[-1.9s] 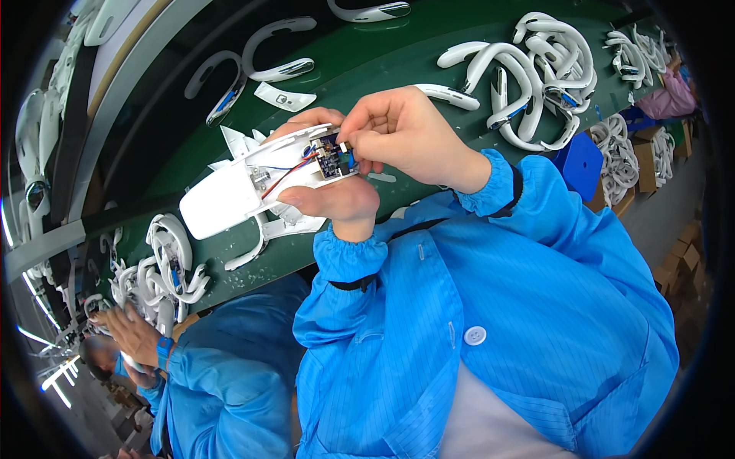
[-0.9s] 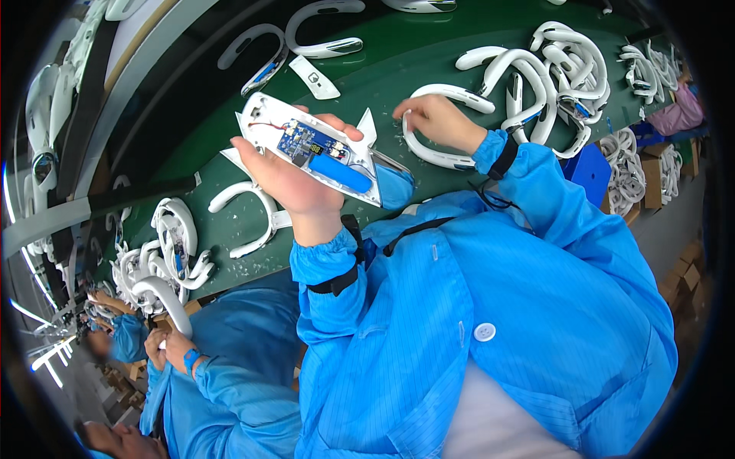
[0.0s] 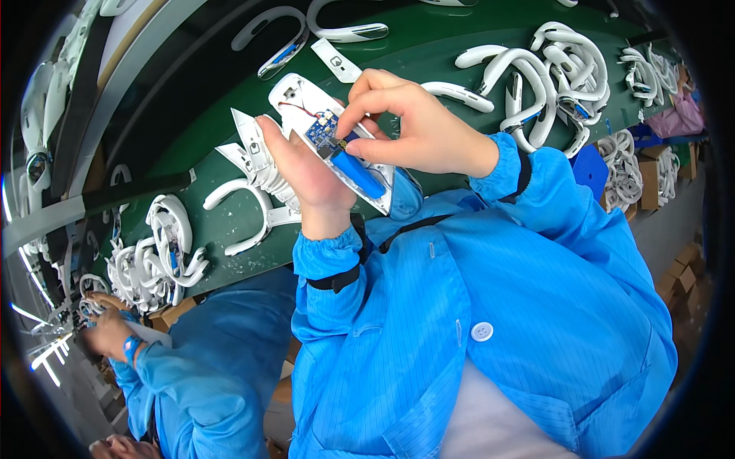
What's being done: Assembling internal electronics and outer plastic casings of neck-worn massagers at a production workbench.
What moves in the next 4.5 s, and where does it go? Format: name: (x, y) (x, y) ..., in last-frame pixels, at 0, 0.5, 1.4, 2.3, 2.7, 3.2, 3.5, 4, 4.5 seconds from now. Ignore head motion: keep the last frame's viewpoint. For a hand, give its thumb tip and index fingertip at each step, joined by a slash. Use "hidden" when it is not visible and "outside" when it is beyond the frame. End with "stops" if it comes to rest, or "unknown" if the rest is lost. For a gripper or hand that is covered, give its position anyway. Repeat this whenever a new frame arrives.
white neck massager body: (325, 135) (332, 129) (337, 118) (451, 96) (446, 89) (416, 108) (405, 97) (389, 82) (390, 78)
white curved cover panel: (365, 122) (365, 122) (365, 122) (365, 122) (356, 135) (375, 154) (399, 139) (348, 109) (362, 103)
left hand: (257, 120)/(328, 84) (264, 118)/(320, 81) (265, 132)/(333, 74) (393, 134)/(392, 134) (358, 153)/(342, 136) (371, 141)/(364, 116) (380, 170)/(399, 133) (385, 145)/(327, 108) (389, 137)/(333, 100)
right hand: (359, 151)/(344, 138) (364, 150)/(360, 139) (388, 121)/(387, 105) (474, 69)/(424, 86) (472, 65)/(429, 78) (418, 96)/(397, 110) (396, 118)/(381, 111) (399, 90)/(364, 95) (390, 99)/(352, 100)

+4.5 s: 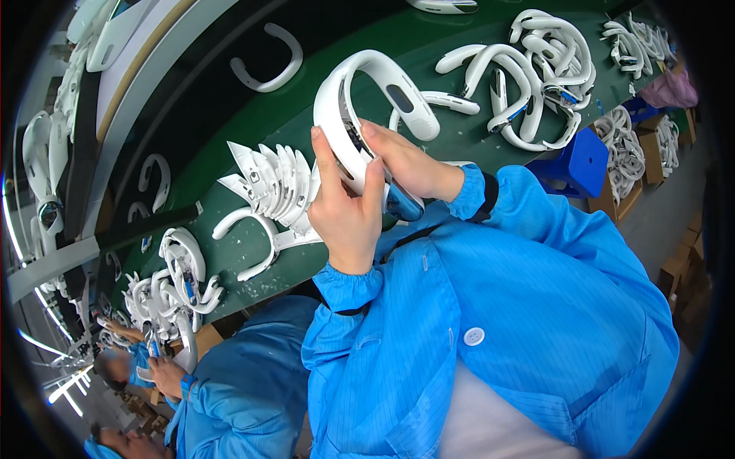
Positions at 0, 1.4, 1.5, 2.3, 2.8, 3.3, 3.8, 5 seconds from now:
white neck massager body: (362, 103) (319, 113) (316, 112) (308, 127) (308, 89) (299, 93) (306, 111) (327, 25)
white curved cover panel: (338, 132) (318, 177) (316, 174) (323, 182) (358, 141) (353, 146) (363, 154) hidden
left hand: (368, 160)/(310, 133) (268, 138)/(294, 139) (264, 136)/(289, 136) (266, 152)/(277, 145) (326, 153)/(355, 128) (314, 147)/(358, 132) (334, 155)/(369, 138) (238, 181)/(245, 180)
right hand: (364, 124)/(330, 128) (363, 225)/(349, 195) (360, 221)/(348, 192) (340, 194)/(328, 203) (344, 77)/(327, 126) (330, 77)/(308, 116) (341, 104)/(336, 136) (399, 92)/(394, 93)

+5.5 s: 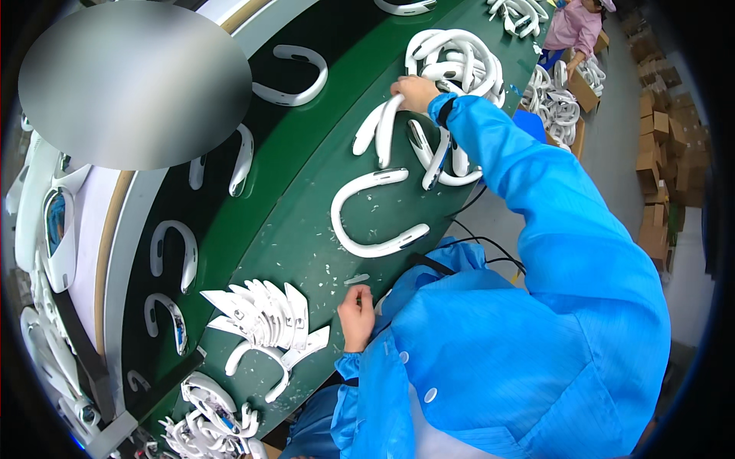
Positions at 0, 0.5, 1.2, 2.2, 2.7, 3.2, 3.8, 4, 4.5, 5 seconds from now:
white neck massager body: (396, 106) (381, 144) (305, 354) (275, 367) (286, 371) (287, 318) (314, 306) (310, 326) (309, 348) (311, 331)
left hand: (364, 291)/(367, 289) (345, 236)/(352, 218) (272, 323)/(303, 297) (261, 346)/(275, 312) (257, 353)/(281, 322) (274, 305)/(277, 284) (304, 323)/(298, 319) (328, 315)/(287, 309) (342, 313)/(324, 308) (293, 330)/(281, 328)
right hand: (404, 103)/(392, 91) (329, 117)/(332, 105) (322, 296)/(317, 295) (322, 319)/(314, 321) (315, 256)/(314, 255) (305, 260)/(297, 285) (323, 244)/(314, 283) (321, 258)/(307, 293) (320, 279)/(310, 308) (324, 256)/(316, 294)

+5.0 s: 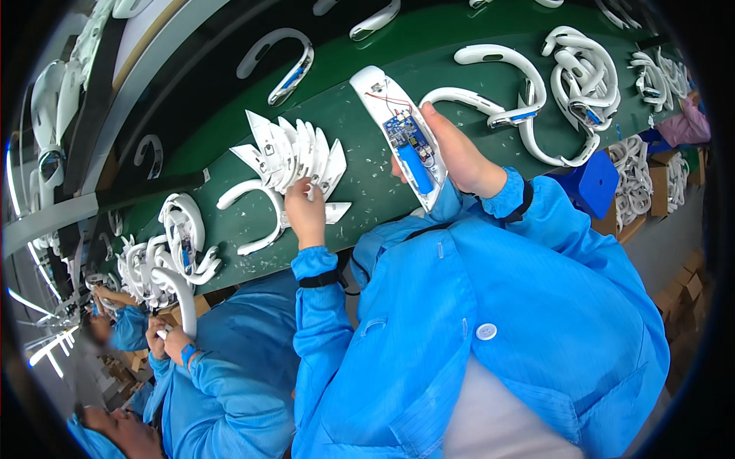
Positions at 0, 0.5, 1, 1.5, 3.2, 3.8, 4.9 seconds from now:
white neck massager body: (399, 129) (410, 115) (378, 165) (389, 108) (405, 80) (368, 94) (404, 81)
white curved cover panel: (334, 168) (322, 171) (396, 222) (378, 188) (381, 139) (357, 179) (397, 162)
left hand: (319, 187)/(308, 180) (323, 204)/(319, 197) (375, 182)/(366, 180) (362, 173)/(355, 150) (381, 162)/(352, 125) (314, 115)/(343, 124) (354, 80)/(388, 82)
right hand: (427, 101)/(389, 138) (426, 96)/(406, 119) (391, 220)/(368, 168) (405, 151)/(372, 117) (402, 165)/(383, 118) (393, 216)/(365, 170) (436, 182)/(402, 186)

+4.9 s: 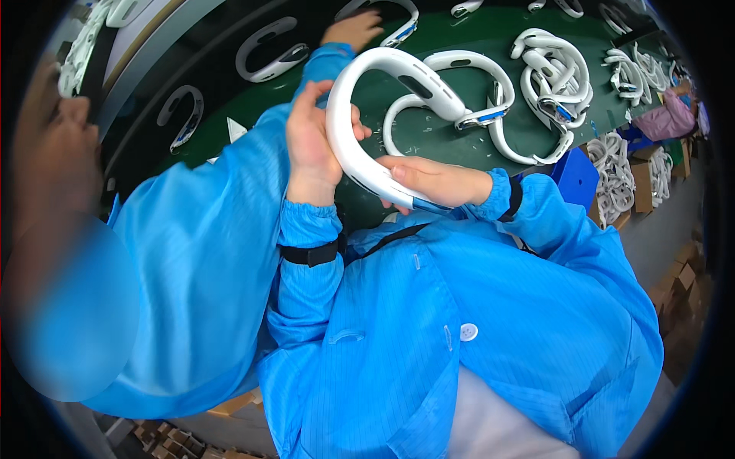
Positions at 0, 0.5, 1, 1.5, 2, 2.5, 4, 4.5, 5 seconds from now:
white neck massager body: (358, 83) (398, 82) (365, 79) (346, 78) (335, 72) (335, 77) (344, 26) stops
white curved cover panel: (354, 158) (392, 152) (402, 140) (396, 131) (376, 126) (366, 116) hidden hidden hidden
white neck massager body: (191, 112) (191, 112) (191, 112) (191, 112) (191, 112) (191, 112) (247, 86) (268, 65) (281, 129)
left hand: (313, 84)/(345, 85) (355, 97)/(374, 104) (347, 101)/(384, 105) (367, 129)/(393, 137) (344, 128)/(366, 129) (363, 136)/(367, 128) (301, 195)/(313, 204) (262, 111)/(278, 88) (240, 137)/(287, 104)
right hand: (392, 175)/(363, 184) (410, 156)/(390, 182) (407, 120)/(381, 117) (385, 61)/(367, 104) (385, 80)/(355, 107) (382, 81)/(350, 99) (273, 81)/(265, 73) (306, 79)/(296, 88) (357, 137)/(356, 139)

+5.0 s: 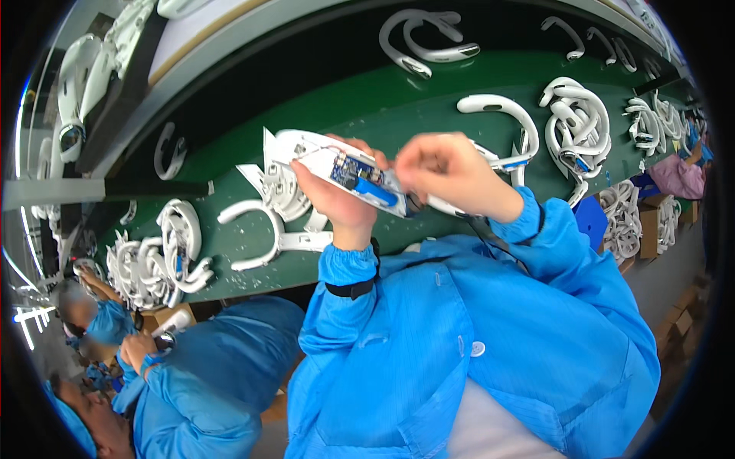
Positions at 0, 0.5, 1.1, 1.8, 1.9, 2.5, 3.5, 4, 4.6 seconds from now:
white neck massager body: (342, 170) (318, 185) (316, 194) (320, 192) (321, 192) (347, 191) (351, 197) (346, 196) (337, 199)
left hand: (290, 162)/(341, 139) (311, 194)/(338, 147) (334, 200)/(342, 154) (277, 182)/(317, 154) (276, 179)/(317, 153) (299, 167)/(351, 153) (302, 164)/(361, 152) (301, 170)/(359, 156) (291, 174)/(339, 156)
right hand: (405, 184)/(403, 185) (379, 186)/(372, 186) (387, 185)/(374, 181) (413, 164)/(402, 162) (415, 168)/(401, 165) (379, 205)/(375, 189) (385, 216)/(375, 198) (371, 203)/(361, 166) (375, 209)/(363, 184)

